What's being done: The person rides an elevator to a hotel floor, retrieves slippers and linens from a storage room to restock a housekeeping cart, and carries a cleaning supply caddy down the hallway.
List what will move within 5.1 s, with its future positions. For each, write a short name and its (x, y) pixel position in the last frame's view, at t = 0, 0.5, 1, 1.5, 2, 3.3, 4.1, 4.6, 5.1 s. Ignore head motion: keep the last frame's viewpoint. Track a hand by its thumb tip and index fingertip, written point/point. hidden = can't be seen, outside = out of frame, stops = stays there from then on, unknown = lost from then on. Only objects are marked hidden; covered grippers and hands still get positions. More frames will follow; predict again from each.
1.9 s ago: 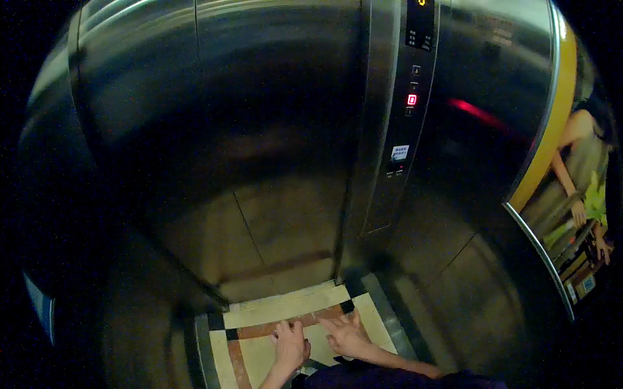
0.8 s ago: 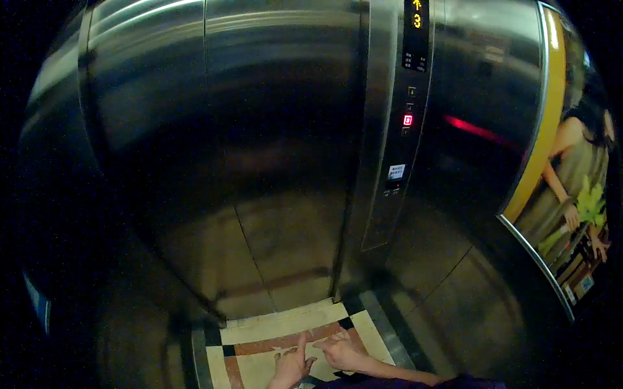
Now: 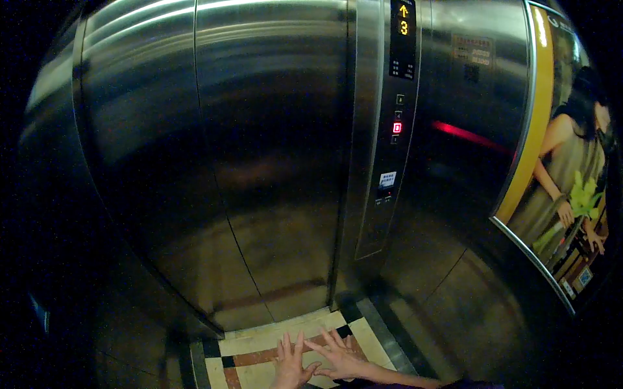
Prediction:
left hand: (318, 362)/(298, 338) (312, 356)/(290, 337) (314, 359)/(303, 354) (309, 362)/(302, 346) (290, 369)/(284, 347) (218, 274)/(211, 254) (217, 190)/(217, 183) (213, 163)/(209, 163) (203, 147)/(200, 146)
right hand: (319, 370)/(307, 343) (312, 366)/(318, 333) (313, 368)/(310, 346) (318, 365)/(316, 348) (302, 364)/(293, 351) (216, 270)/(210, 254) (226, 189)/(227, 183) (212, 160)/(209, 154) (202, 145)/(200, 142)

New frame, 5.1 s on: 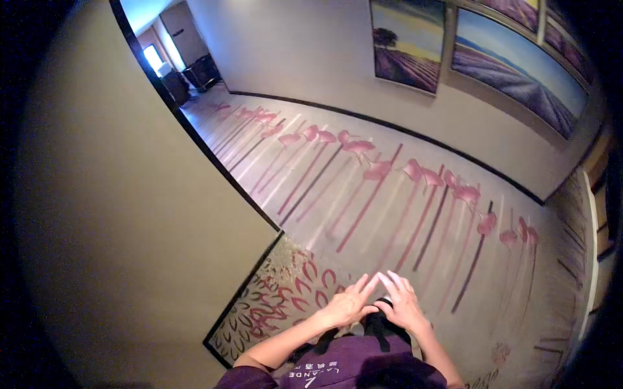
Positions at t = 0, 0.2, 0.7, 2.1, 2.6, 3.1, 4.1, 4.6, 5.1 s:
left hand: (376, 310)/(374, 276) (377, 245)/(371, 219) (327, 142)/(315, 134) (223, 83)/(219, 82) (209, 72)/(204, 70) (190, 75)/(185, 75) (175, 76)/(174, 75) (169, 79)/(168, 79) (166, 77)/(165, 76)
right hand: (378, 304)/(383, 274) (380, 243)/(381, 215) (327, 138)/(316, 124) (228, 73)/(225, 72) (210, 72)/(208, 69) (190, 73)/(188, 71) (175, 77)/(174, 75) (169, 79)/(168, 79) (167, 76)/(166, 75)

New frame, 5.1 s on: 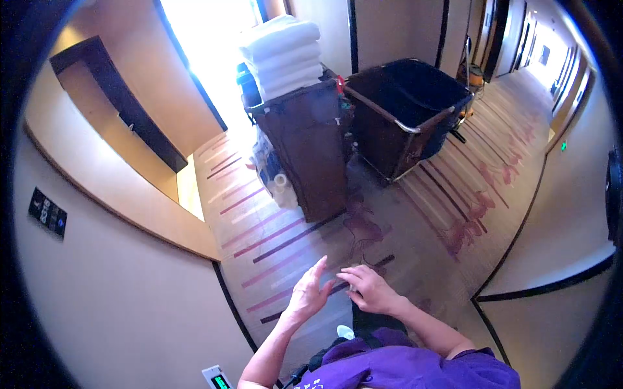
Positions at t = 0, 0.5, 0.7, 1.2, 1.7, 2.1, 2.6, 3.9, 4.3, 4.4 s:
brown housekeeping cart: (300, 136) (300, 136) (300, 136) (305, 117) (300, 103) (299, 100) (290, 106) (248, 82) stops
white paper bag with purple handles: hidden hidden hidden hidden (242, 139) (242, 139) (242, 139) (242, 139) (260, 169) (260, 172)
left hand: (332, 283)/(323, 258) (268, 129)/(263, 123) (263, 105)/(252, 96) (275, 108)/(258, 113) (276, 109)/(263, 114) (281, 114)/(268, 119) (278, 118)/(276, 120) (204, 148)/(210, 142) (209, 130)/(215, 127) (209, 130)/(216, 127)
right hand: (350, 293)/(341, 275) (322, 115)/(319, 106) (320, 87)/(320, 74) (317, 92)/(324, 89) (322, 93)/(325, 87) (329, 99)/(331, 88) (350, 106)/(351, 93) (208, 131)/(211, 131) (247, 165)/(262, 160) (242, 171)/(258, 170)

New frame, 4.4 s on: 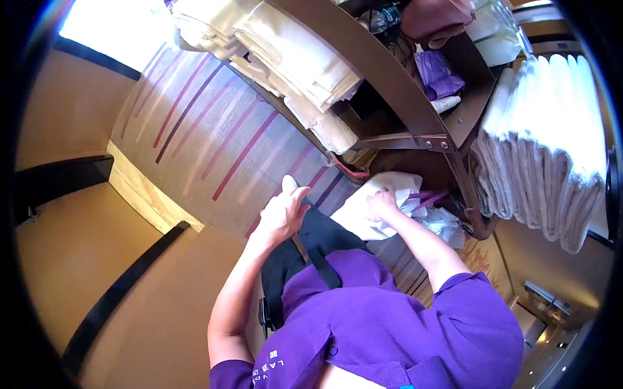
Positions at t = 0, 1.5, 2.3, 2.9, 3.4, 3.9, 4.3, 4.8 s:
white paper bag with purple handles: (378, 204) (356, 179) hidden hidden hidden hidden hidden hidden
left hand: (304, 209)/(304, 191) (258, 210)/(256, 200) (116, 102)/(108, 87) (106, 19)/(106, 10) unknown
right hand: (366, 219)/(370, 200) (305, 161)/(309, 133) (115, 91)/(110, 66) (113, 5)/outside unknown

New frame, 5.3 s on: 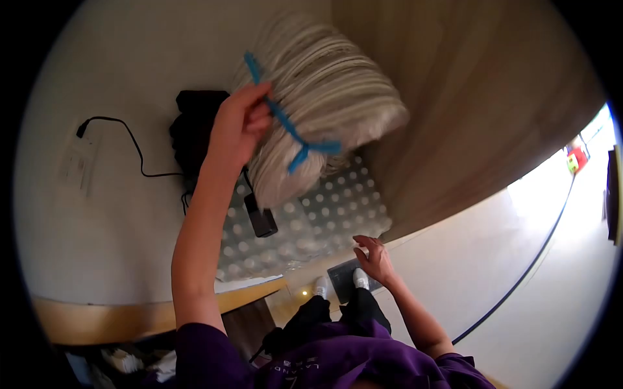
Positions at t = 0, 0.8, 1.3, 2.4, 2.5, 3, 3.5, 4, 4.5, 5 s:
large bundle of wrapped slippers with blue strap: (316, 107) (301, 340) (303, 384) outside outside outside (175, 386) (138, 341) (115, 317) (115, 314)
small bundle of wrapped slippers with blue strap: (348, 108) (348, 108) (337, 116) (369, 278) (376, 326) outside (146, 374) (109, 332) (86, 302) (74, 300)
left hand: (262, 85)/(260, 92) outside outside outside outside outside outside (127, 346)/(129, 351) (107, 322)/(109, 327) (107, 318)/(108, 319)
right hand: (357, 252)/(357, 240) (342, 160)/(344, 136) (343, 80)/(342, 71) (387, 256)/(422, 191) (408, 304)/(443, 263) outside (180, 369)/(151, 350) (138, 327)/(120, 305) (109, 294)/(96, 277) (95, 288)/(84, 280)

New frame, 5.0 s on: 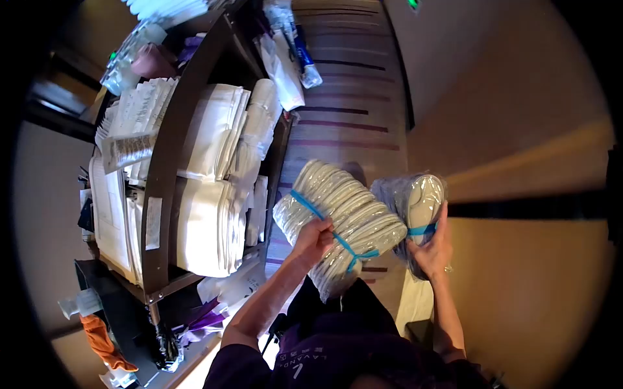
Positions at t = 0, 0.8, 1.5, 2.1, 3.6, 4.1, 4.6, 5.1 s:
large bundle of wrapped slippers with blue strap: (338, 224) (331, 174) (329, 206) (320, 178) (317, 179) (322, 189) (310, 186) (303, 180)
small bundle of wrapped slippers with blue strap: (412, 216) (375, 128) (290, 172) (290, 172) (290, 172) (290, 172) (290, 172) hidden
left hand: (329, 220)/(326, 223) (314, 165)/(316, 166) (323, 204)/(325, 198) (313, 177)/(315, 176) (341, 224)/(337, 227) (318, 209)/(296, 207) (285, 195)/(270, 200) (283, 193)/(268, 205)
right hand: (413, 240)/(448, 203) (381, 121)/(390, 93) (344, 132)/(340, 123) (372, 165)/(371, 164) (373, 185)/(372, 184) (336, 181)/(332, 167) (319, 165)/(324, 151) (310, 158)/(312, 145)

